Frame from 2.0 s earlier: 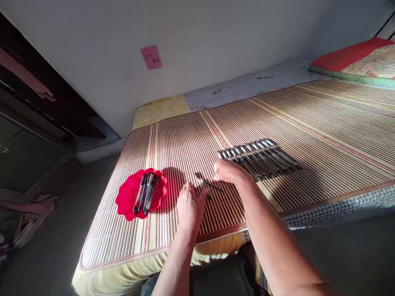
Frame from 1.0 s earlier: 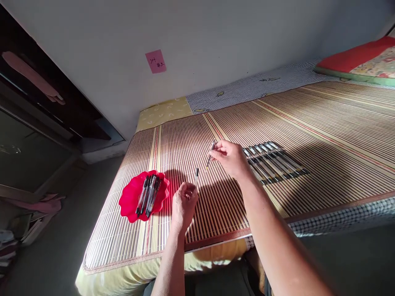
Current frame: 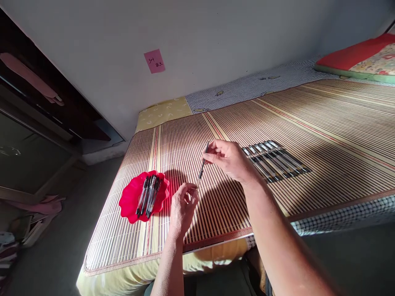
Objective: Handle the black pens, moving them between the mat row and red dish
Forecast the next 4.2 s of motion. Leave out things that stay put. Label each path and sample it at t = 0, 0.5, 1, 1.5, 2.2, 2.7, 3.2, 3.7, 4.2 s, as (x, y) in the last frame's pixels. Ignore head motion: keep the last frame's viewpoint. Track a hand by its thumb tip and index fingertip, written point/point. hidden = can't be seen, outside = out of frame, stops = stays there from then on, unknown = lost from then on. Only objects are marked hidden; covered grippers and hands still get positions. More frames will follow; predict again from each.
clear and black pen cap: (223, 158) (223, 158) (223, 158) (223, 158) (223, 158) (223, 158) (223, 158) (215, 162) (207, 167)
left hand: (196, 192)/(197, 191) (199, 191)/(198, 192) (202, 193)/(198, 194) (202, 193)/(199, 193) (206, 195)/(206, 195) (204, 192)/(208, 195) (203, 195)/(195, 198) (197, 189)/(193, 191) (198, 190)/(193, 192)
right hand: (201, 156)/(204, 156) (200, 157)/(195, 162) (192, 163)/(199, 168) (196, 157)/(194, 166) (194, 166)/(196, 171) (193, 167)/(197, 171) (182, 171)/(185, 174) (217, 160)/(216, 160) (206, 171)/(206, 170)

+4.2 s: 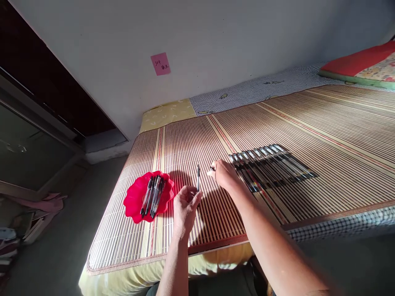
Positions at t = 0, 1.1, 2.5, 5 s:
black pen with clear barrel: (199, 184) (199, 183) (150, 193) hidden
clear and black pen cap: (212, 168) (203, 158) hidden hidden
left hand: (203, 191)/(198, 193) (203, 192)/(199, 193) (148, 199)/(146, 201) (196, 276)/(198, 257)
right hand: (210, 172)/(211, 171) (204, 156)/(203, 151) (193, 168)/(197, 171) outside/(370, 286)

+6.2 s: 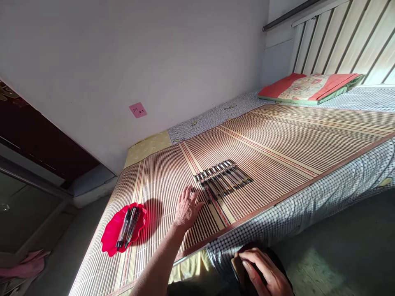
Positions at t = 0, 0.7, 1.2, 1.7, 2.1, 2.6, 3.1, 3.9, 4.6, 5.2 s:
black pen with clear barrel: (206, 195) (206, 195) (206, 195) (185, 198) (167, 200) (173, 202) (173, 203) (173, 202) (176, 204) (180, 203)
thin pen refill with tip: hidden hidden hidden (194, 193) (180, 180) (180, 174) (179, 175) hidden hidden hidden
left hand: (203, 202)/(200, 192) (203, 206)/(201, 195) (189, 203)/(185, 203) unknown

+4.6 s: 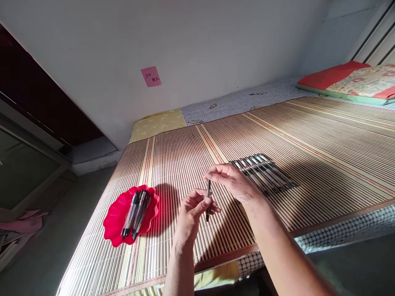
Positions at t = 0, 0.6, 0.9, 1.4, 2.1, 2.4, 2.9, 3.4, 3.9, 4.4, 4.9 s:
black pen with clear barrel: (208, 200) (212, 199) (210, 200) (212, 200) (186, 189) (192, 190) (192, 191) (204, 192) stops
clear and black pen cap: hidden hidden hidden hidden hidden (214, 172) (206, 184) (217, 161) (218, 161) (216, 164) (208, 173)
left hand: (212, 197)/(210, 197) (210, 195)/(220, 201) (218, 199)/(211, 206) (218, 199)/(213, 206) (192, 188)/(188, 195) (196, 189)/(192, 197) (195, 189)/(196, 186) (207, 198)/(206, 192) (209, 199)/(207, 193) (210, 200)/(210, 195) (208, 198)/(208, 194)
right hand: (205, 174)/(205, 178) (209, 174)/(206, 178) (207, 174)/(209, 178) (206, 174)/(207, 177) (204, 177)/(202, 177) (219, 178)/(214, 180) (209, 185)/(206, 187) (215, 162)/(215, 158) (216, 162)/(214, 158) (215, 165)/(213, 162) (206, 176)/(206, 177)

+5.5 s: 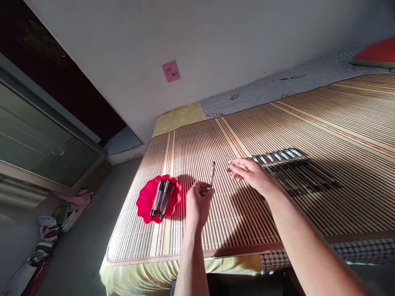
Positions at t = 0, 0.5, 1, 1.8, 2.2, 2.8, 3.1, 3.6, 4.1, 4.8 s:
black pen with clear barrel: (212, 178) (159, 193) (159, 192) (161, 190) hidden hidden hidden hidden hidden hidden
black pen with clear barrel: hidden hidden hidden hidden (257, 184) (257, 184) (257, 184) (257, 184) (224, 185) (221, 185)
left hand: (213, 189)/(210, 187) (160, 198)/(158, 201) (163, 200)/(160, 203) (161, 195)/(160, 196) (166, 181)/(166, 186) (195, 180)/(195, 184) (197, 180)/(197, 185) (227, 191)/(225, 191) (222, 193)/(225, 192) (222, 192)/(222, 194)
right hand: (228, 166)/(227, 166) (225, 171)/(227, 172) (226, 171)/(227, 173) (234, 162)/(235, 165) (285, 138)/(280, 139) (269, 176)/(264, 181) (263, 181)/(262, 185) (266, 177)/(266, 185) (263, 181)/(259, 183) (247, 176)/(246, 180)

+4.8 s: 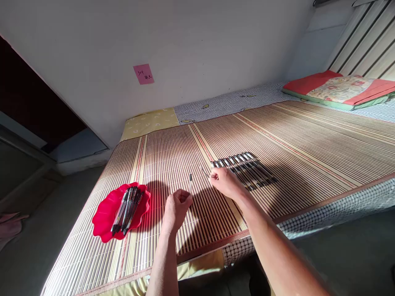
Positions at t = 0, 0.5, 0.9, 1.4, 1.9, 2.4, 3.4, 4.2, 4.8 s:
black pen with clear barrel: (191, 190) (197, 191) (198, 191) (199, 192) (200, 189) (201, 191) (203, 191) (204, 197) (206, 197)
thin pen refill with tip: (206, 173) (215, 157) (214, 157) (213, 158) hidden hidden hidden hidden hidden
left hand: (191, 196)/(191, 198) (197, 198)/(197, 198) (198, 198)/(197, 199) (199, 197)/(199, 198) (201, 197)/(199, 197) (204, 199)/(201, 199) (205, 200)/(201, 201) (212, 207)/(204, 204) (209, 203)/(208, 206)
right hand: (213, 179)/(212, 183) (212, 159)/(215, 159) (209, 161)/(212, 160) (208, 163)/(211, 163) (209, 161)/(205, 167) (205, 170)/(200, 172) (205, 168)/(203, 173) (201, 174)/(202, 179) (203, 170)/(203, 176)

